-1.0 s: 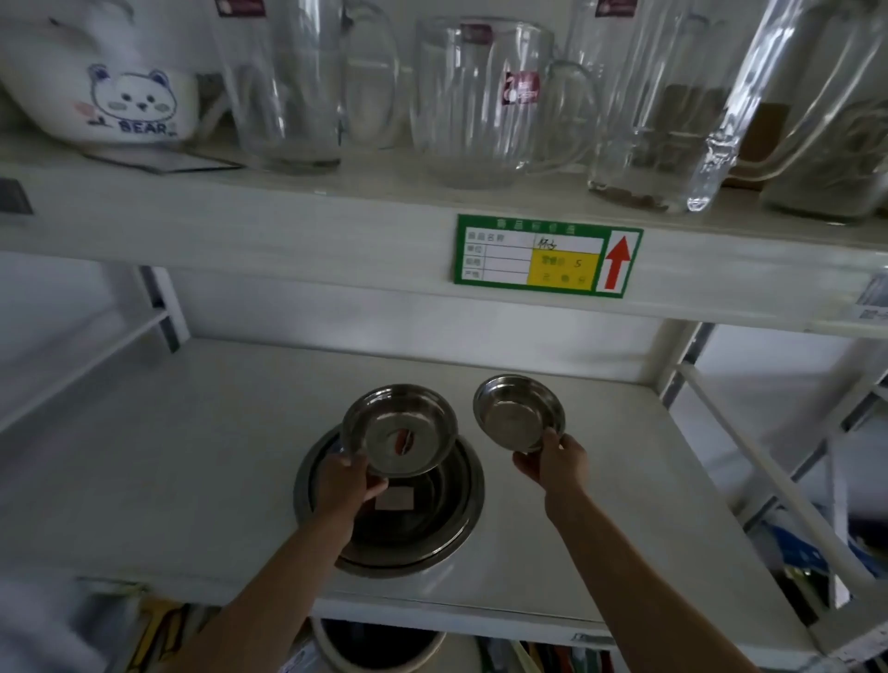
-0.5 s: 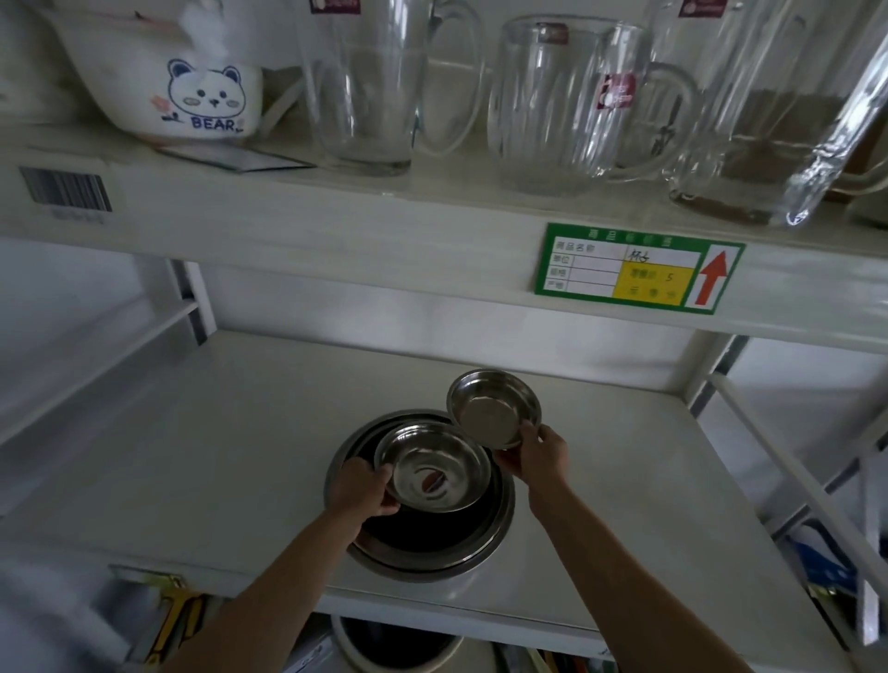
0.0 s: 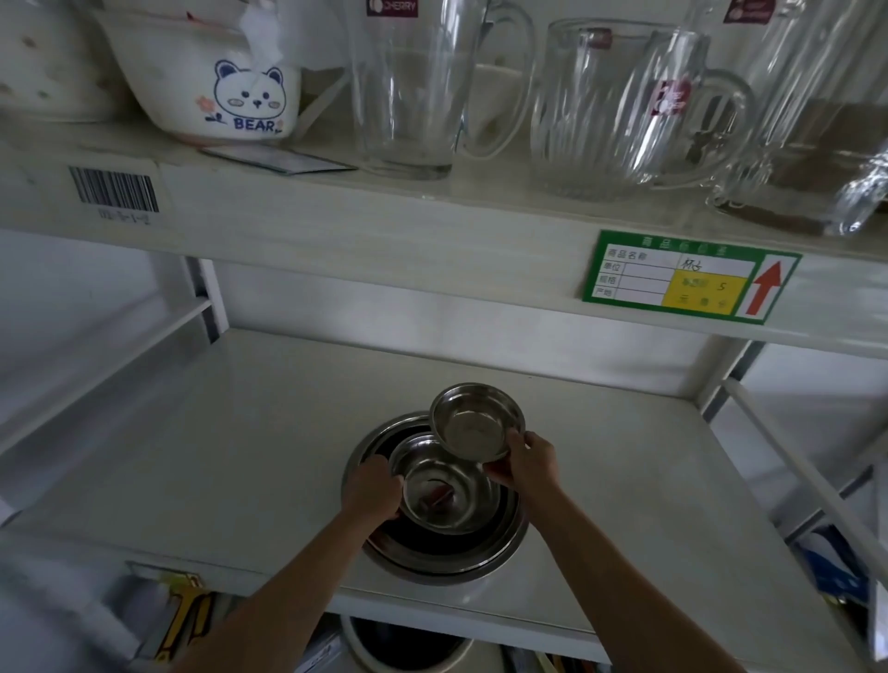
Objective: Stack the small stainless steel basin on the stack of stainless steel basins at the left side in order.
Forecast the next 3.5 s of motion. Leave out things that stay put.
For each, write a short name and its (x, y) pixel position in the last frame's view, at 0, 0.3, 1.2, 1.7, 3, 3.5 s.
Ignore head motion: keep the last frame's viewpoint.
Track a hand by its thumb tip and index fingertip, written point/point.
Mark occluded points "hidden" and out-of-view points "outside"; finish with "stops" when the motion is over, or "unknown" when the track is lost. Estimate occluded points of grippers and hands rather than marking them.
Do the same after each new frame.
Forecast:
smallest plain steel basin: (476, 423) (460, 435) (438, 480) stops
left hand: (399, 476)/(392, 486) (387, 465)/(379, 471) (372, 455)/(377, 463) (381, 454)/(354, 434) (400, 476)/(351, 457) (397, 464)/(344, 452)
right hand: (506, 432)/(497, 441) (492, 439)/(483, 449) (475, 479)/(481, 493) (489, 458)/(513, 440) (478, 473)/(518, 469) (479, 472)/(523, 466)

